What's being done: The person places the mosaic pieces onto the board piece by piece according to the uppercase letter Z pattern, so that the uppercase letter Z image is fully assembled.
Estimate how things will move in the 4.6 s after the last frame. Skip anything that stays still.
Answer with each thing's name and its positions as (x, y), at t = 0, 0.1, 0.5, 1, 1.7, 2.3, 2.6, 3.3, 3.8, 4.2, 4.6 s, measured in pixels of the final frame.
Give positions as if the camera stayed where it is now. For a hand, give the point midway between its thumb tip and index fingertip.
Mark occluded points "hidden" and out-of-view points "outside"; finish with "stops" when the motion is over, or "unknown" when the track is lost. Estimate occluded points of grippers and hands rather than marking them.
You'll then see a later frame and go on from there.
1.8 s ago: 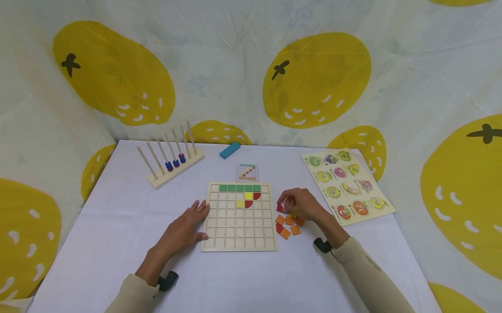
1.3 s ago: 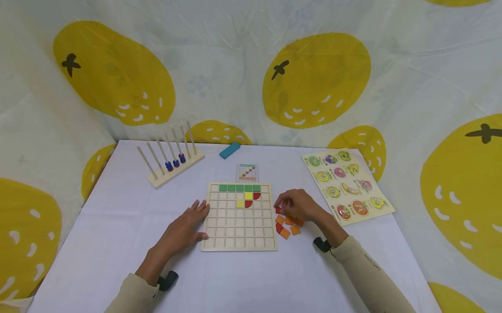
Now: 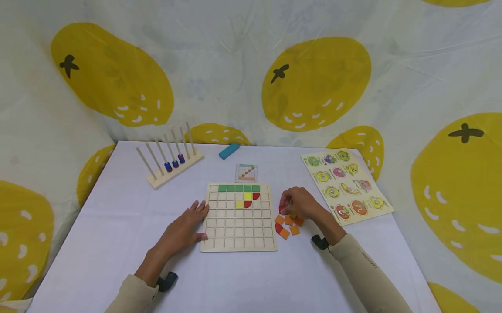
red quarter-circle tile: (282, 210) (282, 210) (276, 207) (251, 208) (238, 213) stops
yellow square tile: (292, 215) (292, 215) (292, 215) (292, 215) (292, 215) hidden hidden (292, 212) (290, 207) (286, 208) (274, 206)
right hand: (286, 211) (287, 211) (282, 206) (257, 209) (243, 212) (251, 207) (271, 205) (297, 213) (297, 209) (294, 207) (280, 205)

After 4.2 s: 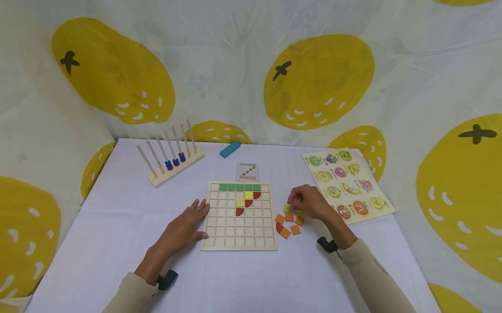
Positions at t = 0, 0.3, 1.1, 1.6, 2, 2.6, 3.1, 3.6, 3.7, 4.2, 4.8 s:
yellow square tile: (287, 208) (275, 206) (235, 208) (230, 211) stops
right hand: (294, 207) (281, 204) (241, 208) (236, 211) (238, 210) (268, 205) (300, 207) (296, 220) (292, 225) (287, 230) (276, 224)

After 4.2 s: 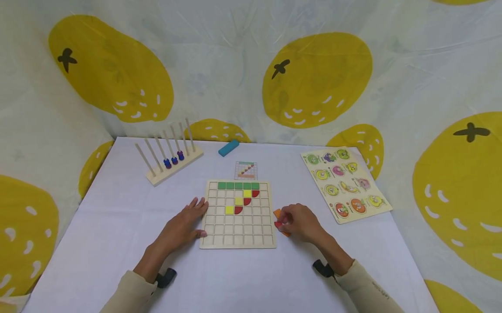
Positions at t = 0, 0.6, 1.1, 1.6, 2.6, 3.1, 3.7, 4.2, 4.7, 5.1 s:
red quarter-circle tile: (278, 224) (269, 221) (241, 220) (229, 220) stops
yellow square tile: (301, 212) (301, 212) (301, 212) (301, 212) (301, 212) (300, 212) (300, 211) (296, 211) (262, 209) (233, 212)
right hand: (286, 228) (275, 222) (246, 218) (232, 219) (243, 212) (286, 206) (307, 214) (303, 211) (269, 209) (240, 213)

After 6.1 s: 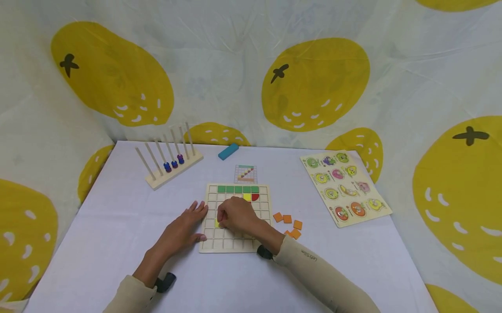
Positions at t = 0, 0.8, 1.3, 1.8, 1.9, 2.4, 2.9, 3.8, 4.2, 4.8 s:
orange square tile: (278, 217) (278, 217) (277, 217) (277, 214) (275, 212) (254, 216) (228, 223) (218, 233) stops
right hand: (224, 226) (269, 214) (282, 219) (283, 214) (281, 213) (260, 217) (233, 225) (223, 233) (224, 235) (262, 222)

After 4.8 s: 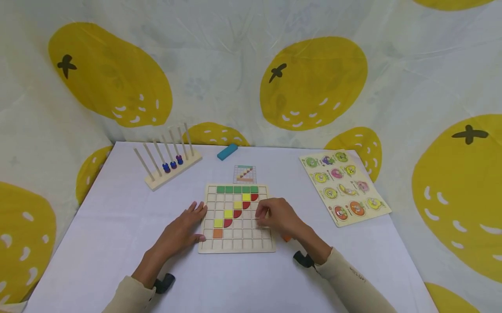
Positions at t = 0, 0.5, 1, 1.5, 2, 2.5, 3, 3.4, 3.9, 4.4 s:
orange square tile: (286, 219) (286, 219) (285, 219) (262, 218) (233, 227) (227, 230) stops
right hand: (262, 222) (290, 217) (290, 219) (267, 219) (238, 227) (231, 230) (234, 232) (259, 225) (289, 233) (291, 238)

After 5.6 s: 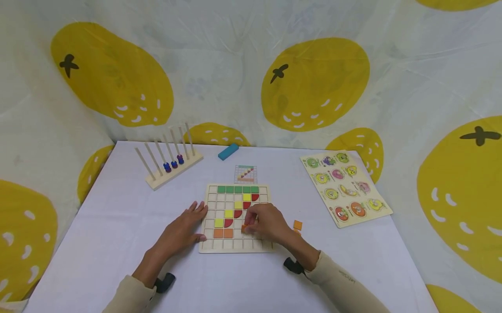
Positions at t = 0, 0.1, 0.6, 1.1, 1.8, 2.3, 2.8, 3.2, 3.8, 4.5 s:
orange square tile: (295, 234) (295, 234) (295, 234) (295, 234) (295, 233) (291, 235) (275, 227) (254, 228) (247, 233) (248, 233)
right hand: (250, 229) (246, 229) (242, 232) (253, 230) (298, 234) (297, 235) (281, 227) (259, 229) (252, 232) (286, 222)

